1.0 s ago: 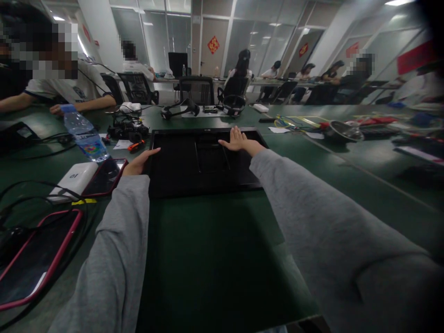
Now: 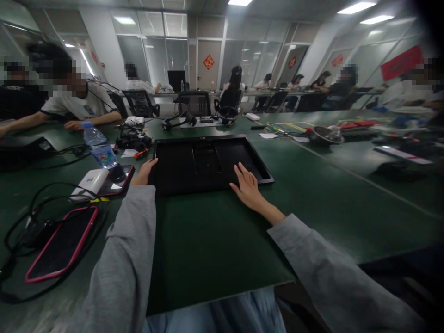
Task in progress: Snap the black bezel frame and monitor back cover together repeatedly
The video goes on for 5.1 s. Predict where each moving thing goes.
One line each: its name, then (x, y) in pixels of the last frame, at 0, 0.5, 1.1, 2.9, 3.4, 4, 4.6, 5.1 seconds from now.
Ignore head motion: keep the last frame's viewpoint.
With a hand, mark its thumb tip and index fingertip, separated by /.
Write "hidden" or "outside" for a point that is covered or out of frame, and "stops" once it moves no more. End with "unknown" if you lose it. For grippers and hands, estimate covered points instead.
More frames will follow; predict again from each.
black monitor bezel frame: (201, 138) (201, 138) (203, 138) (254, 134) (261, 132) (270, 130) (259, 98) (214, 104)
black monitor back cover: (207, 165) (206, 165) (206, 165) (246, 158) (271, 157) (304, 156) stops
left hand: (158, 159)/(159, 158) (157, 173)/(153, 164) (154, 179)/(148, 170) (153, 178)/(143, 172) (153, 179)/(145, 172) (153, 179)/(145, 172) (153, 177)/(144, 171) (158, 171)/(140, 162)
right hand: (229, 182)/(232, 165) (260, 173)/(257, 165) (263, 177)/(264, 170) (285, 168)/(290, 161) unknown

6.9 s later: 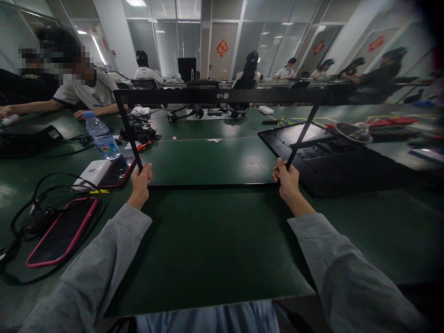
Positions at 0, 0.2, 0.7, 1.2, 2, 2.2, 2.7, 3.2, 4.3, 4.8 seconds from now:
black monitor bezel frame: (222, 96) (223, 92) (216, 101) (246, 103) (236, 105) (225, 111) (229, 106) (234, 106) (230, 106) (227, 100)
left hand: (152, 164)/(144, 175) (147, 163)/(139, 174) (143, 164)/(137, 175) (155, 164)/(154, 178) (145, 160)/(147, 176) (137, 159)/(141, 174) (143, 160)/(147, 175) (149, 161)/(151, 175) (147, 161)/(150, 173) (150, 162)/(152, 169)
right hand: (279, 156)/(281, 168) (282, 156)/(282, 168) (274, 158)/(273, 169) (293, 155)/(286, 167) (280, 157)/(276, 166) (272, 160)/(271, 166) (277, 158)/(278, 163) (278, 159)/(280, 165) (277, 159)/(278, 164) (270, 163)/(274, 165)

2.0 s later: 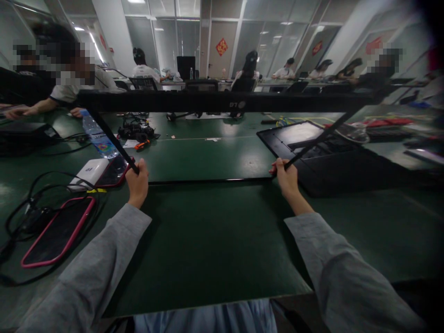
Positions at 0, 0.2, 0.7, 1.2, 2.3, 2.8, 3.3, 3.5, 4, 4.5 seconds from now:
black monitor bezel frame: (234, 104) (224, 110) (228, 105) (232, 105) (229, 105) (226, 99) (225, 98) (225, 96) (212, 103) (208, 124)
left hand: (143, 159)/(145, 175) (135, 158)/(139, 173) (141, 159)/(145, 174) (147, 160)/(149, 174) (145, 160)/(148, 172) (148, 161)/(151, 168) (149, 161)/(152, 166) (149, 160)/(152, 166) (148, 162)/(150, 164) (153, 170)/(153, 167)
right hand: (278, 157)/(275, 166) (271, 159)/(269, 165) (275, 157)/(276, 163) (276, 158)/(278, 164) (276, 159)/(276, 164) (268, 162)/(273, 165) (269, 163)/(273, 164) (270, 163)/(273, 165) (269, 162)/(272, 165) (266, 164)/(270, 167)

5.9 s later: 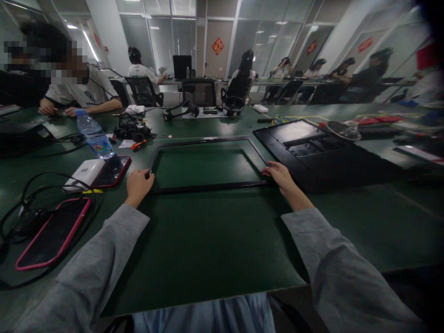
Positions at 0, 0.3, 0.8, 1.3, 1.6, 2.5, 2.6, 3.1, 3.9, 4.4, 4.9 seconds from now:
left hand: (152, 174)/(149, 171) (153, 173)/(149, 169) (171, 177)/(168, 172) (174, 181)/(168, 176) stops

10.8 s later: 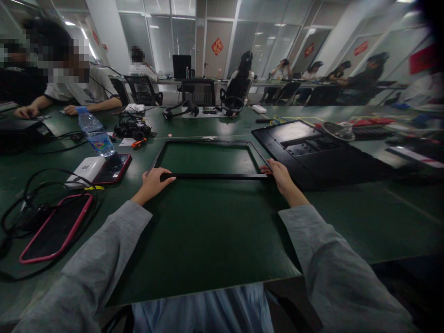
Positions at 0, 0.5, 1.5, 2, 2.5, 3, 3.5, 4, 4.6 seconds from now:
black monitor bezel frame: (209, 139) (209, 139) (208, 140) (208, 139) (208, 139) (209, 139) (206, 121) (207, 119) (202, 117)
black monitor back cover: (316, 154) (316, 154) (316, 154) (316, 154) (316, 154) (313, 152) (310, 149) (287, 146) (227, 157)
left hand: (173, 177)/(171, 175) (174, 177)/(171, 175) (173, 177)/(170, 176) (174, 177)/(170, 176) (173, 177)/(170, 175) (174, 175)/(170, 174) (170, 168)/(166, 168) (168, 166)/(165, 165) (167, 167)/(163, 165)
right hand: (268, 156)/(266, 163) (267, 156)/(266, 163) (273, 159)/(270, 161) (307, 167)/(309, 164) unknown

